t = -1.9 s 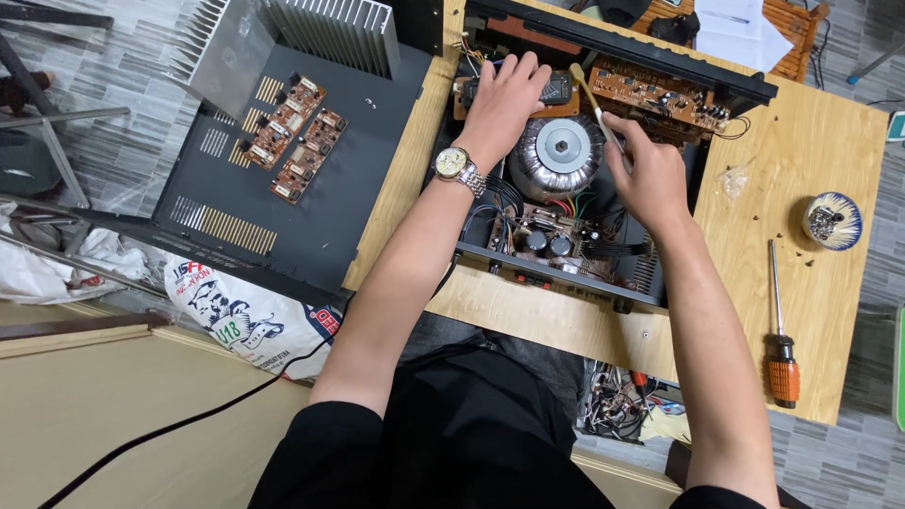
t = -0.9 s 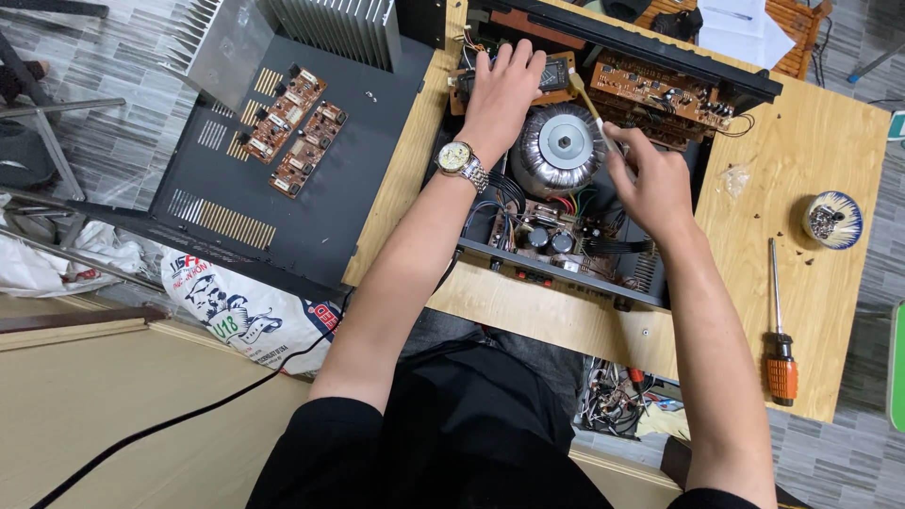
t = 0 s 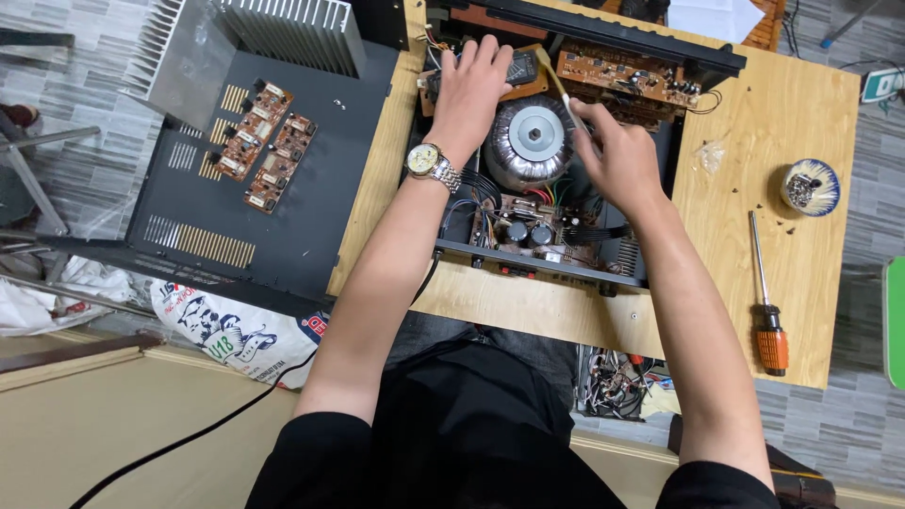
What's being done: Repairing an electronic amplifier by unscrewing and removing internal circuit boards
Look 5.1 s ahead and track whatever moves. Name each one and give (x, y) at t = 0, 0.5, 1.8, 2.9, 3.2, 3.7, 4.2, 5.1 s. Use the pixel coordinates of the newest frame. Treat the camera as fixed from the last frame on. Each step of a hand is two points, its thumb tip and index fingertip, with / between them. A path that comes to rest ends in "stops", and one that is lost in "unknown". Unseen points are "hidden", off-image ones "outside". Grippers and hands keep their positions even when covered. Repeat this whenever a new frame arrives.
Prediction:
yellow and white toothbrush: (566, 99) (564, 110) (560, 110) (558, 110) (557, 106) (561, 105) (556, 120) (555, 85)
left hand: (505, 83)/(508, 49) (495, 74)/(496, 46) (478, 87)/(501, 52) (475, 89)/(510, 45) (476, 84)/(512, 47) (477, 83)/(515, 48) (500, 71)/(517, 48) (513, 80)/(513, 61)
right hand: (580, 131)/(573, 108) (584, 140)/(574, 118) (576, 141)/(568, 117) (571, 144)/(565, 132) (564, 140)/(559, 110) (573, 138)/(568, 115) (571, 156)/(570, 138) (566, 117)/(564, 111)

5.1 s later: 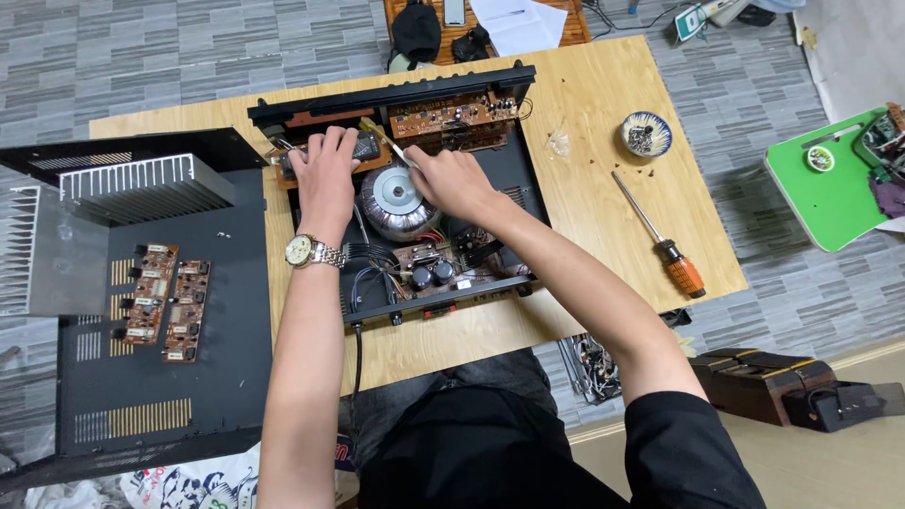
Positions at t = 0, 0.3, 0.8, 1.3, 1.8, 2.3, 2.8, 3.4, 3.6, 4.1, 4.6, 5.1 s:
yellow and white toothbrush: (394, 147) (407, 157) (403, 162) (404, 167) (406, 165) (405, 156) (406, 172) (409, 148) (410, 145) (411, 168) (415, 150) (409, 156)
left hand: (362, 156)/(355, 141) (357, 158)/(353, 138) (358, 156)/(351, 137) (355, 157)/(348, 140) (342, 163)/(350, 134) (345, 161)/(352, 130) (336, 159)/(343, 129) (358, 162)/(356, 134) (359, 161)/(356, 130) (352, 158)/(344, 134) (364, 158)/(361, 133) (350, 159)/(346, 131)
right hand: (416, 167)/(414, 163) (427, 180)/(427, 176) (421, 188)/(422, 177) (427, 187)/(419, 176) (427, 186)/(422, 176) (423, 180)/(419, 167) (431, 192)/(427, 181) (426, 175)/(422, 154) (426, 174)/(414, 143) (433, 186)/(419, 176) (434, 174)/(418, 157) (433, 173)/(416, 163)

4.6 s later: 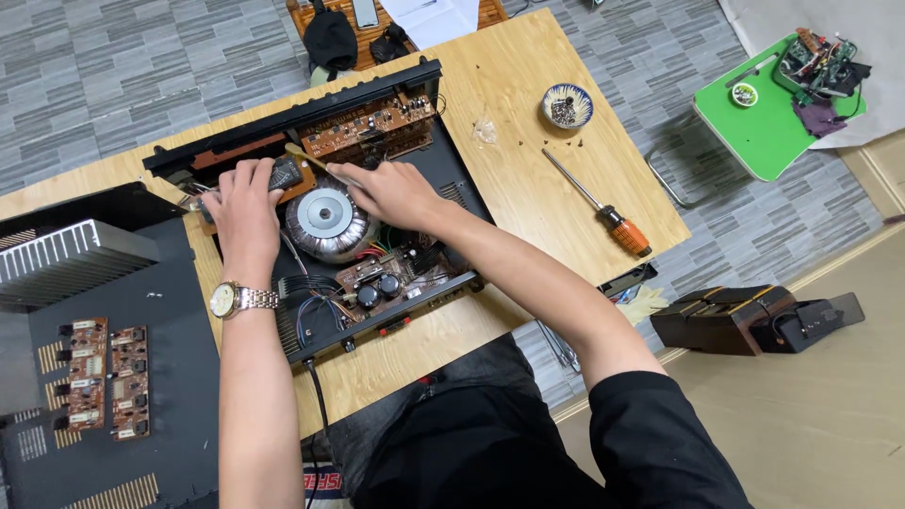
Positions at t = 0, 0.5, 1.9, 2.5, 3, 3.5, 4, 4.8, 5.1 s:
yellow and white toothbrush: (328, 168) (322, 176) (330, 186) (330, 189) (326, 179) (326, 178) (328, 178) (325, 191) (322, 173)
left hand: (281, 185)/(271, 160) (268, 189)/(256, 161) (256, 196)/(255, 160) (275, 189)/(259, 164) (271, 186)/(258, 164) (272, 181)/(260, 163) (281, 188)/(268, 162) (256, 203)/(255, 159) (277, 194)/(269, 160)
right hand: (354, 189)/(334, 175) (351, 188)/(332, 181) (360, 203)/(339, 187) (362, 198)/(345, 190) (358, 195)/(336, 181) (354, 200)/(335, 184) (360, 197)/(338, 183) (359, 209)/(340, 194) (350, 191)/(331, 173)

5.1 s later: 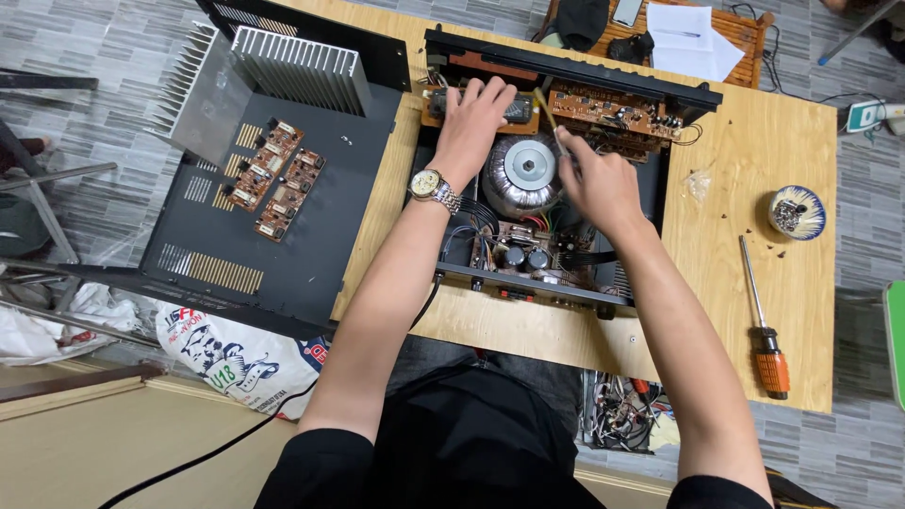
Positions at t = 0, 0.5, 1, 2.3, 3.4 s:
yellow and white toothbrush: (554, 129) (549, 147) (556, 135) (513, 72) (498, 86)
left hand: (498, 122)/(516, 89) (481, 114)/(502, 81) (514, 105)/(509, 99) (493, 116)/(509, 88) (503, 128)/(504, 104)
right hand: (566, 159)/(560, 134) (567, 180)/(556, 155) (568, 164)/(557, 138) (519, 126)/(534, 105) (506, 130)/(532, 122)

